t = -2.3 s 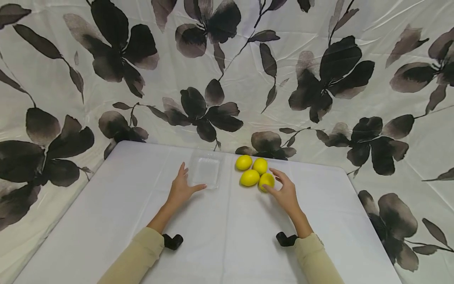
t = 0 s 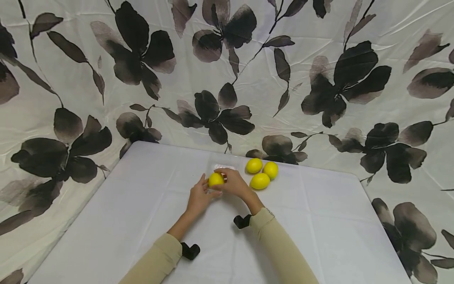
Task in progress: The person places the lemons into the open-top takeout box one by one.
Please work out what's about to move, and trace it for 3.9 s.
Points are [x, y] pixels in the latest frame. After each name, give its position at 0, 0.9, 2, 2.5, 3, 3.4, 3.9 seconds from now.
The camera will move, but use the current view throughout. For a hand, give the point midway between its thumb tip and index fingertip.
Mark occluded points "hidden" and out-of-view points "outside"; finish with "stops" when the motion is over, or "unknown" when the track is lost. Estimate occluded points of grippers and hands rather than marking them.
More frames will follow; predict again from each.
yellow lemon: [260, 181] [260, 181] [259, 182] [258, 179] [250, 172] [234, 177] [230, 179]
right hand: [207, 178] [245, 168] [253, 177] [252, 175] [244, 169] [229, 173] [226, 174]

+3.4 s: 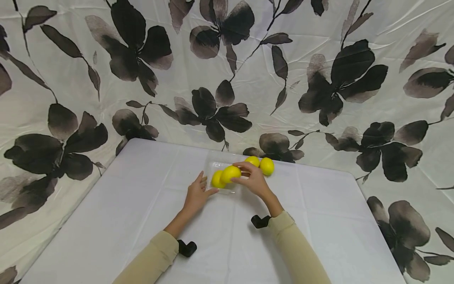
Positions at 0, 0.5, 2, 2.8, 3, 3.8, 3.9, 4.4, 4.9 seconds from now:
yellow lemon: [267, 166] [267, 166] [267, 166] [269, 166] [269, 163] [241, 157] [237, 157] [229, 159] [222, 163]
right hand: [226, 171] [223, 172] [263, 162] [262, 163] [263, 160] [235, 154] [232, 155] [225, 156] [231, 156]

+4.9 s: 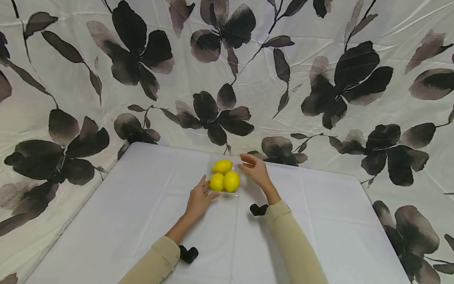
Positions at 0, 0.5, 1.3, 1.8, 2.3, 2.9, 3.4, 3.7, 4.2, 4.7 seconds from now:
yellow lemon: [254, 168] [254, 168] [254, 167] [252, 168] [252, 164] [247, 161] [236, 164] [235, 165] [232, 171] [233, 171]
right hand: [233, 160] [250, 159] [250, 160] [245, 164] [246, 160] [240, 153] [229, 158] [229, 158] [227, 163] [233, 165]

